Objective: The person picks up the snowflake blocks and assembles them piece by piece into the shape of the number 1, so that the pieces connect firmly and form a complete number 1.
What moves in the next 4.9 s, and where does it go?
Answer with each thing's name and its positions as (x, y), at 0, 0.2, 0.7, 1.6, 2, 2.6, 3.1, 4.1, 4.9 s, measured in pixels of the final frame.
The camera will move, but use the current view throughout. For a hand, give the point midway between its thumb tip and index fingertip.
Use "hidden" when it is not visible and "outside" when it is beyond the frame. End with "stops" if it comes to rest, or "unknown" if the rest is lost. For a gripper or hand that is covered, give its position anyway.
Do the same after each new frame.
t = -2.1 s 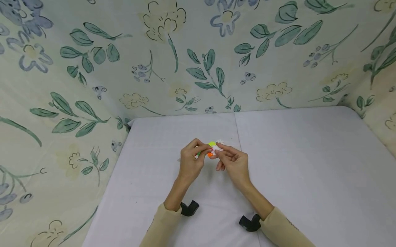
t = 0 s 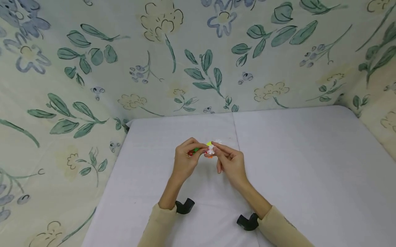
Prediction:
multicolored snowflake block chain: (194, 151) (194, 151) (193, 150) (192, 150) (194, 158) (196, 160) (198, 159) (190, 154) (188, 153)
orange snowflake block: (209, 155) (209, 155) (209, 155) (210, 156) (210, 159) (217, 145) (216, 145) (211, 148) (209, 148)
right hand: (216, 147) (217, 146) (215, 152) (213, 157) (214, 157) (223, 144) (221, 142) (215, 145) (216, 146)

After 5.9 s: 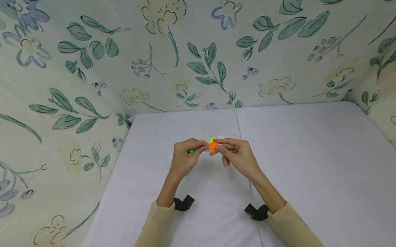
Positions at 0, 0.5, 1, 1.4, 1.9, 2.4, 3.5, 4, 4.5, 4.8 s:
right hand: (218, 145) (216, 146) (217, 144) (215, 146) (214, 145) (215, 145) (225, 138) (224, 141) (225, 145) (226, 146)

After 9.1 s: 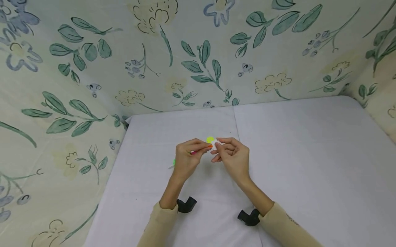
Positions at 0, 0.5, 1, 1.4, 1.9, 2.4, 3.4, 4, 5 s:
right hand: (219, 142) (218, 142) (216, 143) (217, 146) (216, 144) (216, 144) (219, 142) (218, 147) (213, 149)

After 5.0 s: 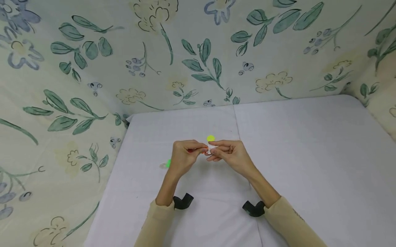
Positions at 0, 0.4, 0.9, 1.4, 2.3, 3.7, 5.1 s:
white snowflake block: (210, 148) (213, 146) (208, 139) (208, 139) (213, 144) (213, 145) (206, 142)
left hand: (210, 149) (211, 146) (206, 138) (206, 139) (209, 144) (208, 145) (207, 140)
right hand: (214, 148) (217, 144) (223, 137) (217, 141) (214, 145) (214, 145) (213, 140)

